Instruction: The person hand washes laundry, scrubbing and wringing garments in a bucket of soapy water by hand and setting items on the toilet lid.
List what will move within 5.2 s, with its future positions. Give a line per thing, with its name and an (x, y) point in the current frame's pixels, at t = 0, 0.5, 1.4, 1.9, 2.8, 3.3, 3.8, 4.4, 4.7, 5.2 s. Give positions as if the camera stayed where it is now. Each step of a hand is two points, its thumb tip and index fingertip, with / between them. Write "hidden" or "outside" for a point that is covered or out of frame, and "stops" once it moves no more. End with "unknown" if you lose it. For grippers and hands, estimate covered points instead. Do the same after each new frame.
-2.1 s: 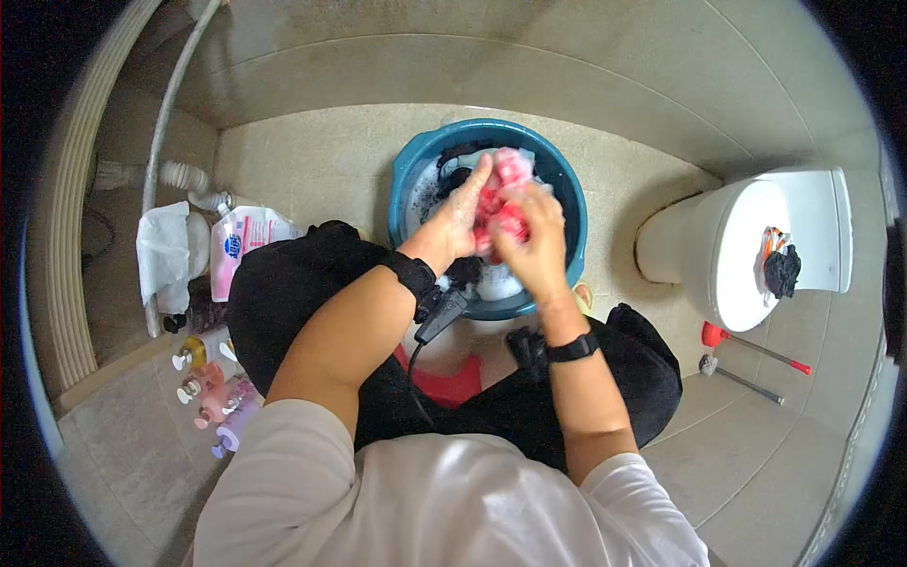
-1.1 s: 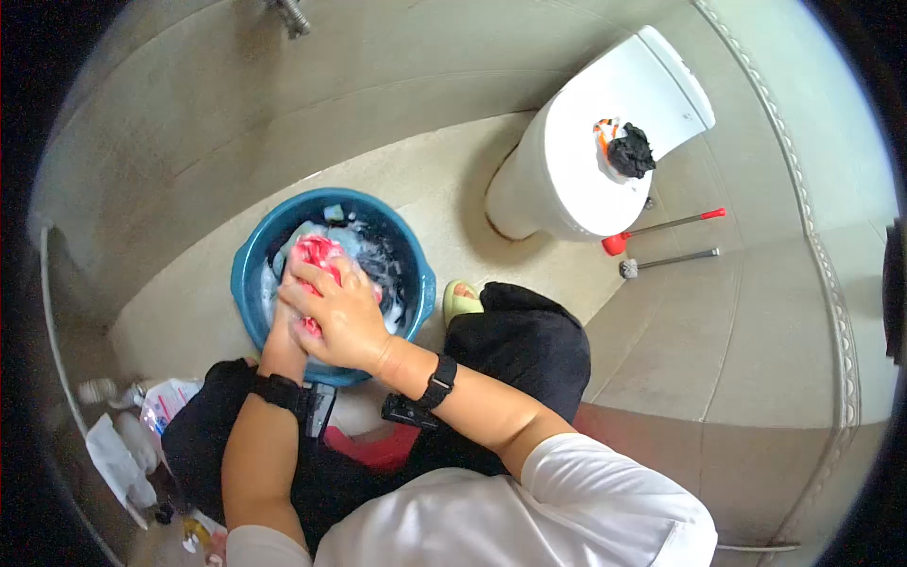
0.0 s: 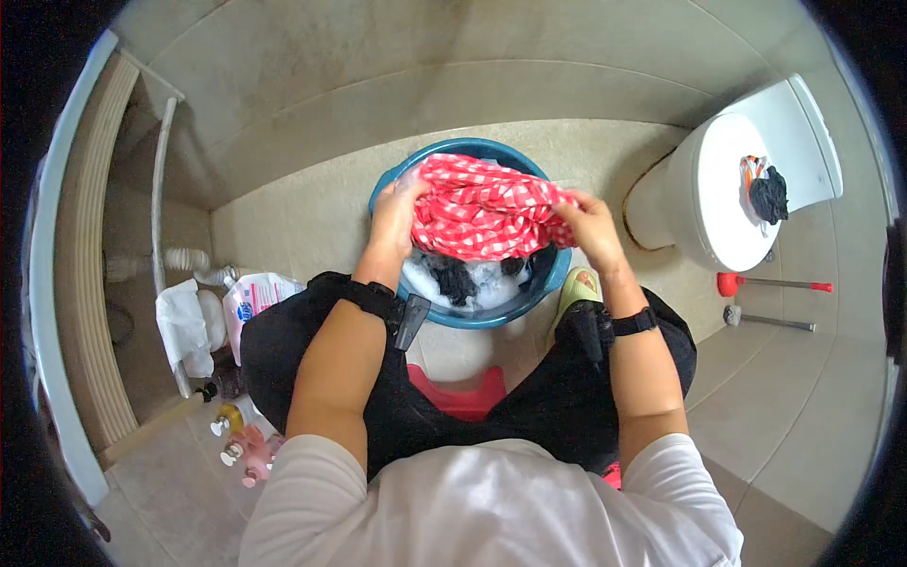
red and white checkered garment: (486, 208) (500, 223) (499, 222) (469, 226) (475, 217) (499, 217) (460, 218) (499, 227) (469, 219) (474, 227)
left hand: (424, 177)/(426, 171) (489, 207)/(489, 189) (486, 207)/(486, 194) (479, 184)/(485, 182) (447, 158)/(477, 162) (470, 187)/(472, 190) (485, 208)/(486, 194) (446, 191)/(451, 188) (453, 176)/(467, 176) (506, 268)/(505, 213)
right hand: (555, 196)/(550, 195) (535, 190)/(538, 175) (545, 178)/(536, 170) (494, 232)/(498, 226) (504, 229)/(513, 205) (549, 191)/(532, 175) (496, 228)/(500, 195) (564, 177)/(545, 180) (523, 198)/(529, 186) (515, 210)/(521, 203)

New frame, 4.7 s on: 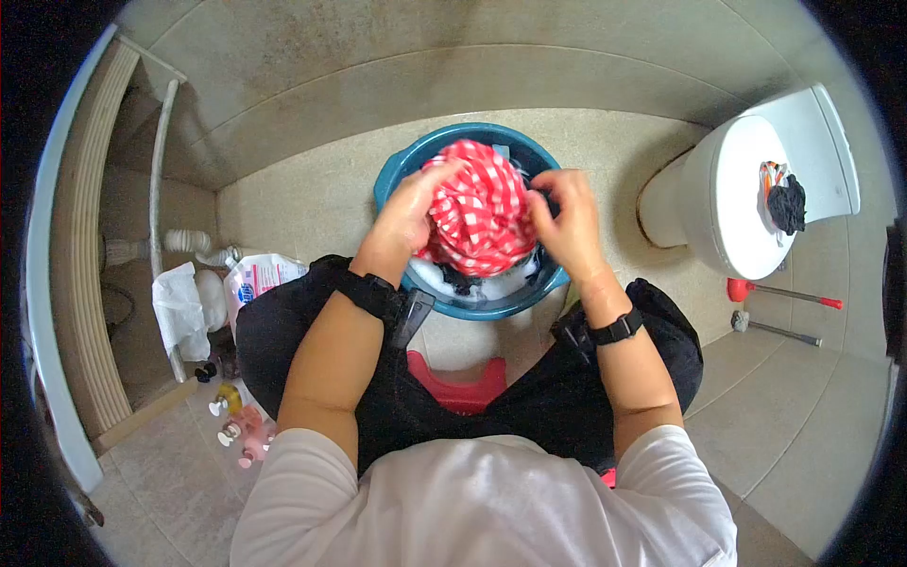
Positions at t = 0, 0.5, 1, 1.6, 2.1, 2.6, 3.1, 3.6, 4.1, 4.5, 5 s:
red and white checkered garment: (476, 208) (481, 217) (481, 207) (468, 215) (502, 208) (453, 209) (485, 196) (481, 207) (482, 215) (476, 216) (505, 171)
left hand: (460, 162)/(476, 163) (512, 262)/(514, 203) (513, 249)/(489, 236) (501, 214)/(510, 208) (504, 233)/(485, 194) (413, 127)/(452, 126) (425, 144)/(446, 147) (469, 255)/(472, 190) (449, 242)/(446, 241) (452, 229)/(445, 225) (500, 119)/(517, 122)
right hand: (534, 189)/(541, 177) (525, 201)/(532, 193) (534, 185)/(508, 184) (496, 230)/(491, 214) (537, 195)/(504, 192) (562, 176)/(568, 159) (573, 175)/(573, 172) (472, 240)/(495, 188) (480, 242)/(482, 234) (496, 225)/(496, 220) (503, 224)/(531, 156)

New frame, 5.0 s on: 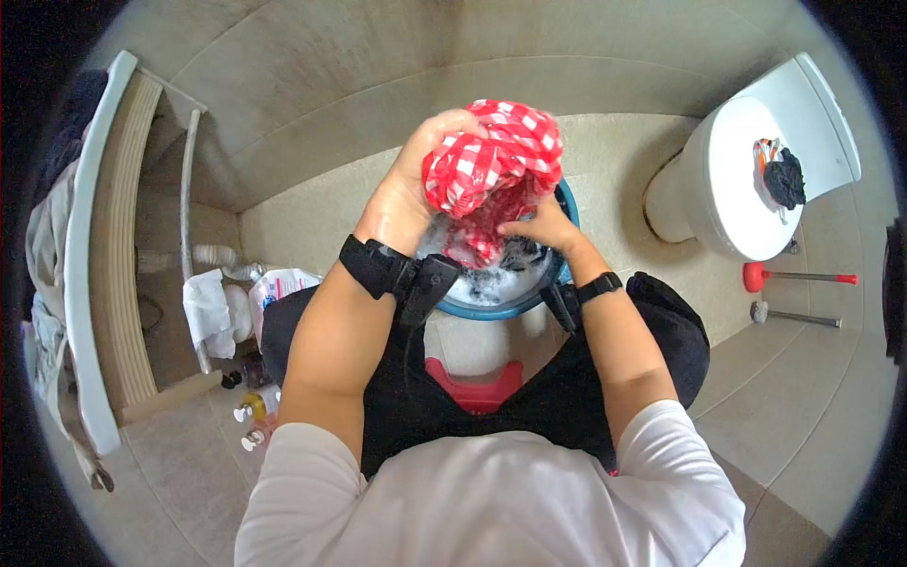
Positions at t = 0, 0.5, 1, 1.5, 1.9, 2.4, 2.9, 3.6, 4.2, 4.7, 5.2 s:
red and white checkered garment: (492, 170) (493, 211) (480, 218) (472, 199) (470, 227) (492, 245) (496, 256) (483, 199) (483, 215) (505, 195) (503, 201)
left hand: (470, 121)/(484, 122) (452, 216)/(444, 194) (462, 246)/(462, 244) (455, 169)/(485, 182) (471, 179)/(497, 186) (482, 220)/(497, 221) (505, 221)/(515, 221) (470, 171)/(495, 175) (488, 214)/(487, 196) (457, 210)/(454, 167) (456, 164)/(466, 157)
right hand: (500, 223)/(522, 159) (529, 198)/(542, 183) (502, 240)/(501, 213) (484, 214)/(471, 181) (453, 195)/(453, 188) (496, 220)/(492, 193) (471, 226)/(475, 218) (458, 223)/(458, 202) (528, 207)/(533, 191) (565, 175)/(570, 171) (545, 170)/(537, 173)

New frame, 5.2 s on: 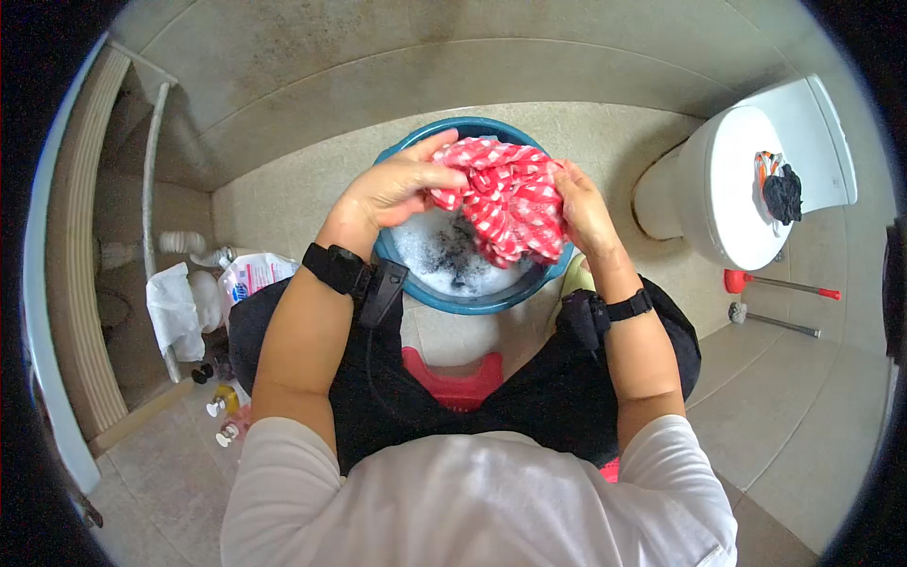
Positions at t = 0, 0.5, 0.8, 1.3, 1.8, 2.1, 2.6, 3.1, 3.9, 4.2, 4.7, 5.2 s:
red and white checkered garment: (503, 196) (498, 176) (497, 173) (511, 172) (488, 218) (487, 225) (477, 221) (501, 156) (483, 179) (478, 184) (487, 214) (483, 216)
left hand: (455, 153)/(465, 144) (463, 131)/(482, 129) (474, 150)/(481, 128) (428, 126)/(402, 129) (444, 195)/(441, 177) (454, 223)/(445, 214) (443, 219)/(440, 216) (447, 110)/(452, 102) (458, 224)/(455, 228) (467, 140)/(486, 159) (473, 149)/(521, 176) (483, 180)/(494, 180)
right hand: (549, 165)/(540, 167) (471, 229)/(482, 204) (473, 224)/(479, 196) (571, 152)/(576, 159) (521, 196)/(526, 179) (489, 229)/(495, 201) (500, 200)/(502, 203) (564, 129)/(551, 131) (487, 227)/(488, 227) (491, 175)/(488, 162) (485, 230)/(481, 196) (488, 179)/(483, 190)

